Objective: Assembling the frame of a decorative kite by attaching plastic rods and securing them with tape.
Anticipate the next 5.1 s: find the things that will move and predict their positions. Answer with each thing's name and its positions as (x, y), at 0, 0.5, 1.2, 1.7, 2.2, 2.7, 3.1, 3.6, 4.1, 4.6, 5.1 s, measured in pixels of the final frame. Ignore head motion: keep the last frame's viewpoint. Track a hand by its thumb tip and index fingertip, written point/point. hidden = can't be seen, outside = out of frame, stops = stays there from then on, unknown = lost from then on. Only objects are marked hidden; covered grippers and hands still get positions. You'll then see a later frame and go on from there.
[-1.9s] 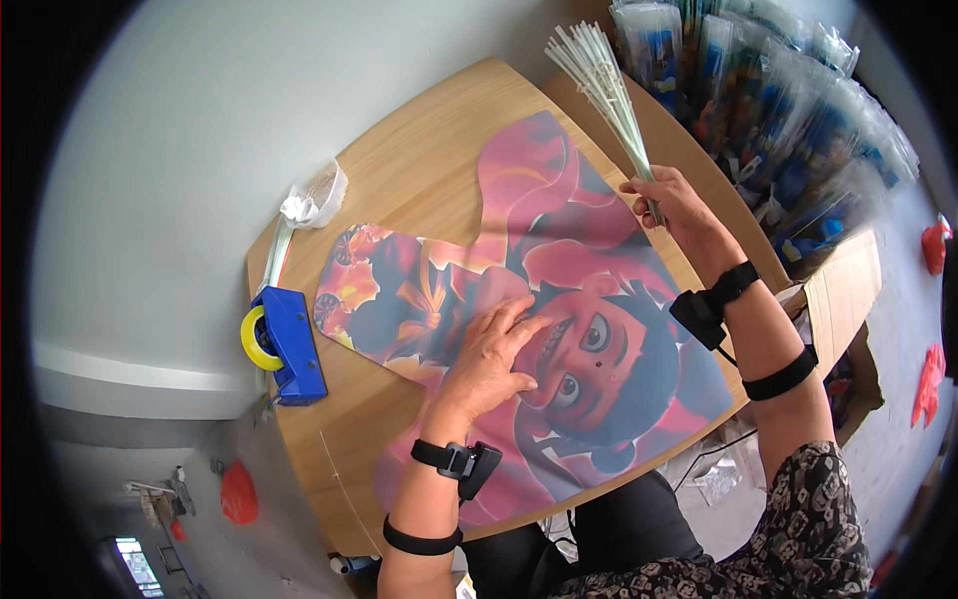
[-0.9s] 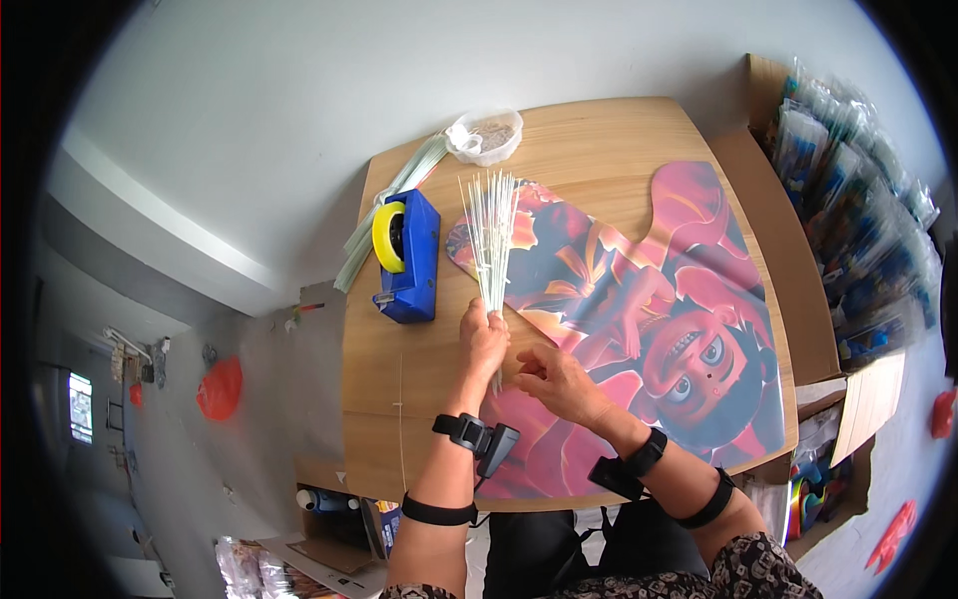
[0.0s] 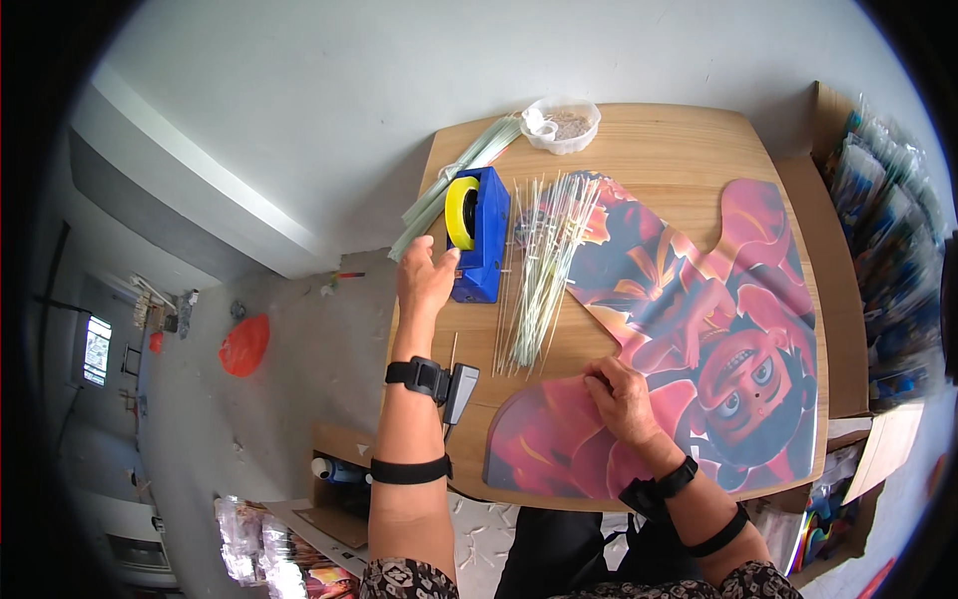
blue tape dispenser with yellow tape: (474, 234) (480, 232) (445, 253) stops
white rod with connector: (452, 359) (452, 359) (452, 359) (466, 390) (507, 266) (498, 355) stops
thin plain white rod: hidden hidden hidden hidden hidden hidden hidden hidden (368, 278) (532, 436) (571, 460)
left hand: (456, 255)/(434, 239) (485, 232)/(433, 189) (432, 242)/(382, 221) (459, 443)/(452, 447) (518, 298)/(505, 301) (394, 223)/(392, 227) (410, 215)/(412, 218) (391, 226)/(392, 226) (345, 355)/(345, 361) (492, 482)/(485, 471) (448, 289)/(403, 262)
right hand: (593, 382)/(593, 374) (595, 383)/(594, 375) (591, 380)/(590, 372) (598, 378)/(598, 372) (597, 377)/(596, 372) (603, 388)/(600, 382) (609, 392)/(602, 388) (608, 389)/(602, 381) (604, 376)/(604, 370) (540, 450)/(531, 461) (578, 521)/(579, 526)

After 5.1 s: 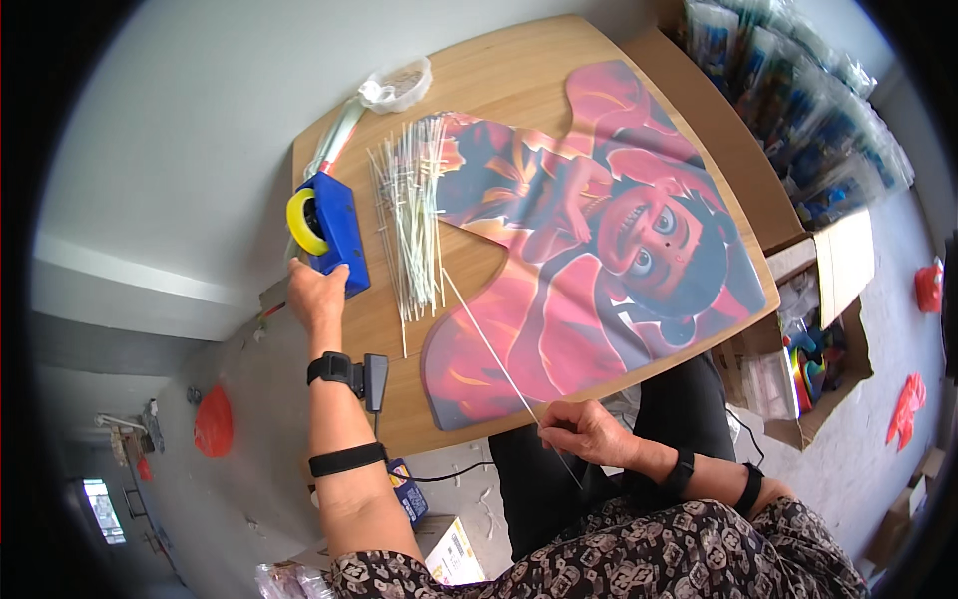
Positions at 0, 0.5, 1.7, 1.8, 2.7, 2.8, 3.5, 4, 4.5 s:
blue tape dispenser with yellow tape: (329, 232) (327, 269) stops
thin plain white rod: (506, 374) (499, 413) (527, 284) (527, 284) (584, 344) (575, 349) (572, 361) stops
white rod with connector: hidden hidden (470, 203) (490, 257) (521, 278) stops
left hand: (342, 268)/(296, 262) (345, 308)/(295, 304) (437, 307)/(433, 309) (447, 351)/(446, 351) (488, 399)/(494, 394) (482, 404)/(487, 400) (551, 426)/(517, 392) (552, 425)/(516, 392) (540, 427)/(502, 398)
right hand: (543, 433)/(548, 439) (534, 458)/(540, 462) (553, 369)/(555, 344) (577, 403)/(571, 363) (596, 367)/(602, 345) (583, 372)/(593, 350) (584, 364)/(588, 354) (587, 359)/(592, 352) (569, 373)/(584, 357)

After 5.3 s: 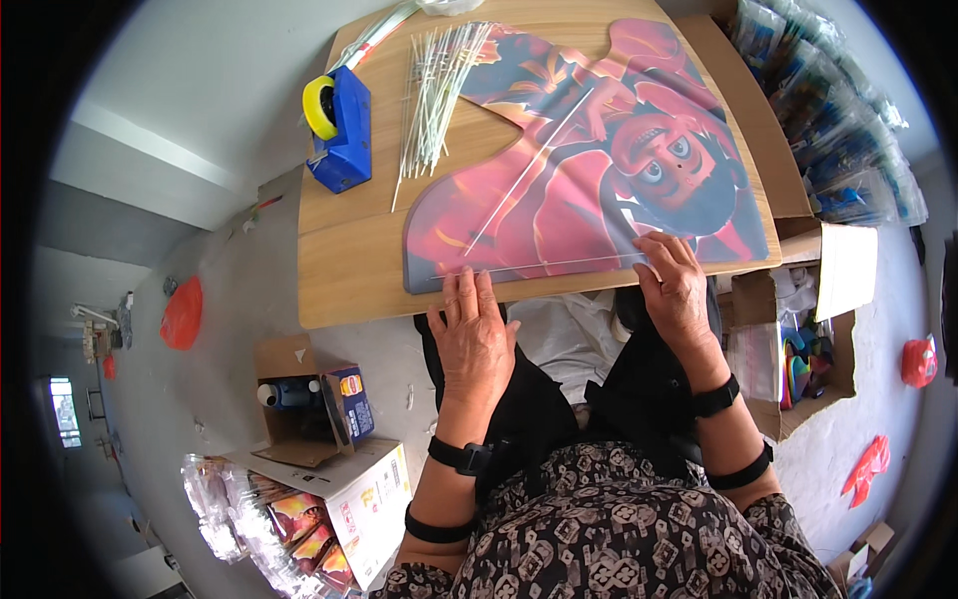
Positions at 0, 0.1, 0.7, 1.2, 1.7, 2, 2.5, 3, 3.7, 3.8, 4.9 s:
thin plain white rod: (554, 264) (553, 265) (573, 265) (598, 258) (610, 259) (611, 258) (613, 257) (613, 257) (611, 255) (611, 254) hidden
white rod with connector: (527, 168) (527, 168) (527, 168) (527, 168) (527, 168) (527, 168) (527, 168) (527, 168) (527, 168) (527, 168) (503, 174)
left hand: (510, 326)/(481, 275) (509, 325)/(483, 273) (541, 274)/(543, 267) (592, 256)/(595, 250) (606, 258)/(606, 255) (600, 259)/(601, 255) (601, 258)/(601, 255) (601, 259)/(603, 255) (601, 258)/(604, 252) (600, 258)/(603, 252) (513, 166)/(506, 161)
right hand: (645, 271)/(643, 247) (637, 293)/(638, 249) (627, 318)/(631, 252) (631, 323)/(638, 250) (629, 322)/(638, 251) (638, 328)/(649, 261) (644, 317)/(644, 265) (642, 311)/(645, 266) (642, 309)/(644, 264) (641, 309)/(643, 264) (629, 305)/(627, 258)

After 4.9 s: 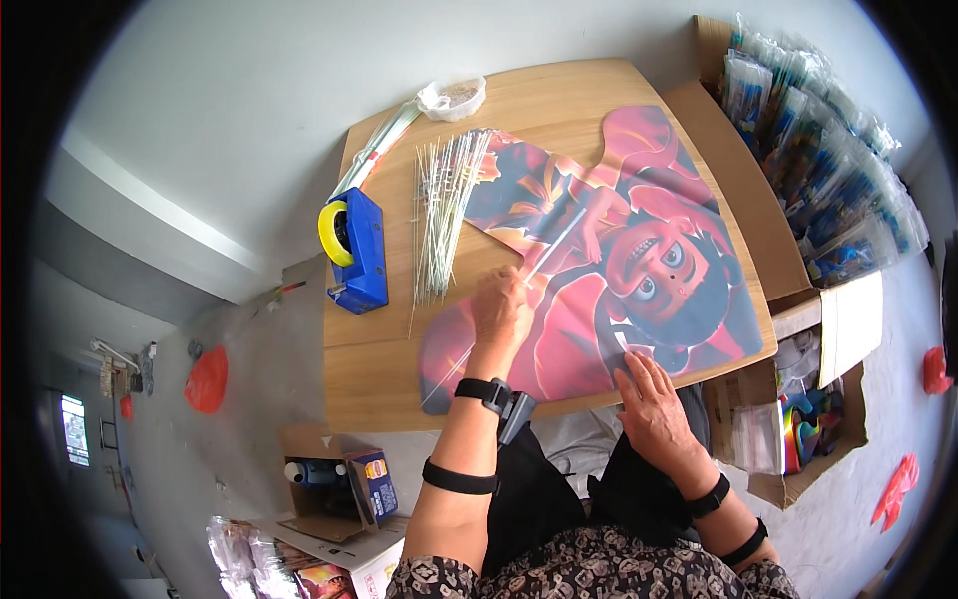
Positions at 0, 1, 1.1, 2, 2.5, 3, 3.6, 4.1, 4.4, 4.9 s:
white rod with connector: (509, 294) (403, 319) stops
left hand: (517, 286)/(510, 282) (441, 367)/(420, 349) (437, 365)/(419, 350) (419, 348)/(422, 342) (420, 354)/(427, 349) (445, 377)/(415, 370) (450, 368)/(440, 367) (535, 349)/(505, 328) (544, 347)/(477, 319) (531, 353)/(491, 326)
right hand: (626, 414)/(622, 373) (592, 396)/(589, 368) (591, 395)/(590, 369) (584, 373)/(590, 361) (545, 398)/(556, 361) (539, 347)/(542, 345) (550, 328)/(554, 337) (527, 354)/(538, 352) (526, 374)/(529, 369) (529, 394)/(513, 355)

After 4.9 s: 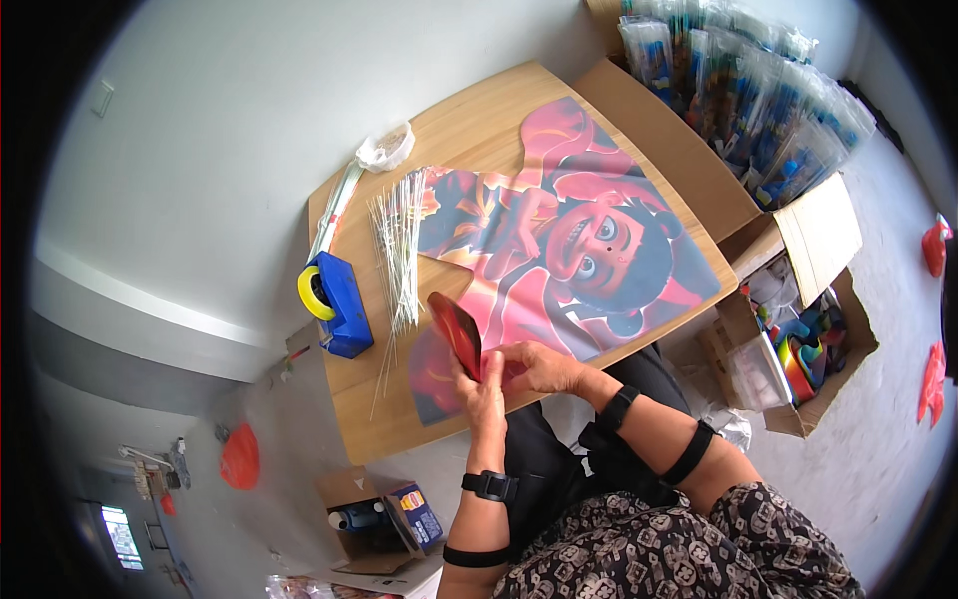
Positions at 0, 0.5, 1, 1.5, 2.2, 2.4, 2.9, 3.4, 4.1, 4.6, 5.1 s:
cartoon-printed kite sheet: (542, 240) (543, 239) (540, 244) (547, 243) (545, 244) (545, 241) (548, 244) (552, 256) (560, 257) (598, 265) (577, 257)
left hand: (495, 354)/(459, 342) (463, 353)/(449, 335) (471, 393)/(447, 376) (475, 403)/(439, 384) (478, 402)/(446, 381) (471, 395)/(442, 377) (564, 259)/(533, 242) (558, 304)/(538, 262) (502, 291)/(482, 274) (474, 286)/(452, 264) (497, 311)/(494, 313)
right hand: (502, 390)/(480, 361) (650, 301)/(609, 300) (702, 189)/(658, 211) (597, 134)/(598, 139) (588, 241)/(558, 212) (590, 266)/(557, 233) (605, 253)/(585, 235) (627, 199)/(627, 185) (681, 247)/(668, 240) (721, 282)/(709, 273) (687, 221)/(676, 227)

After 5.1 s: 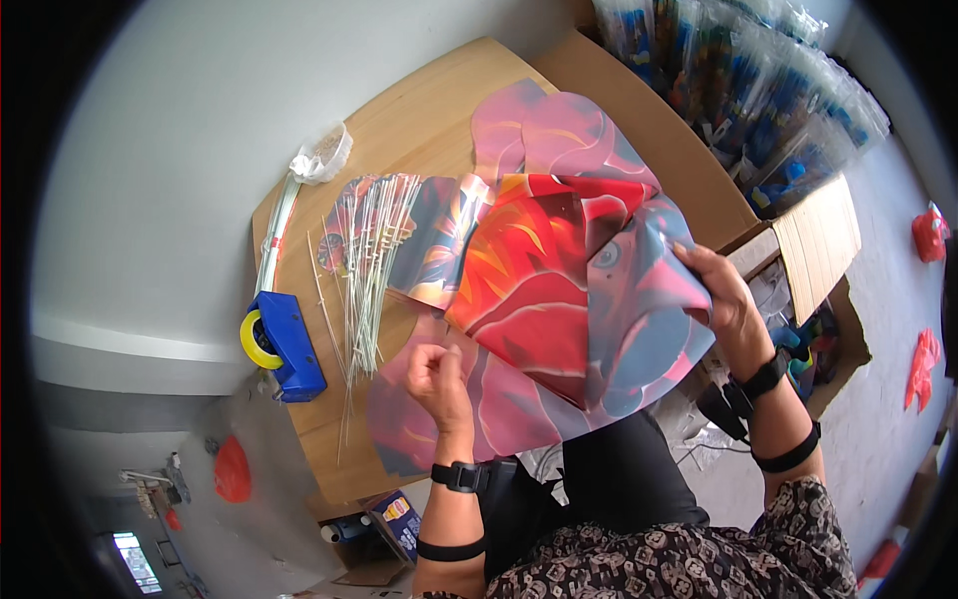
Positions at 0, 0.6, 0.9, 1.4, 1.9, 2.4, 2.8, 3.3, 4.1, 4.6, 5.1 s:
cartoon-printed kite sheet: (546, 277) (561, 280) (580, 285) (618, 293) (628, 313) (782, 409) (789, 376) (771, 348) hidden hidden hidden
cartoon-printed kite sheet: (494, 397) (494, 397) (494, 397) (494, 397) (494, 397) (494, 397) (494, 397) (494, 397) (484, 293) (499, 269) (462, 262)
left hand: (454, 353)/(451, 356) (392, 276)/(432, 251) (426, 252)/(433, 249) (568, 338)/(576, 311) (518, 291)/(512, 286) (742, 370)/(741, 368) (756, 343)/(758, 337) (629, 375)/(629, 359) (439, 373)/(422, 365) (420, 355)/(404, 341) (488, 286)/(444, 239)
right hand: (679, 246)/(665, 251) (722, 291)/(703, 286) (731, 308)/(713, 301) (728, 307)/(711, 301) (729, 366)/(721, 340) (824, 469)/(827, 453) (822, 425)/(826, 412) (820, 374)/(827, 364) (646, 170)/(651, 174) (605, 152)/(615, 155) (597, 148)/(610, 151)

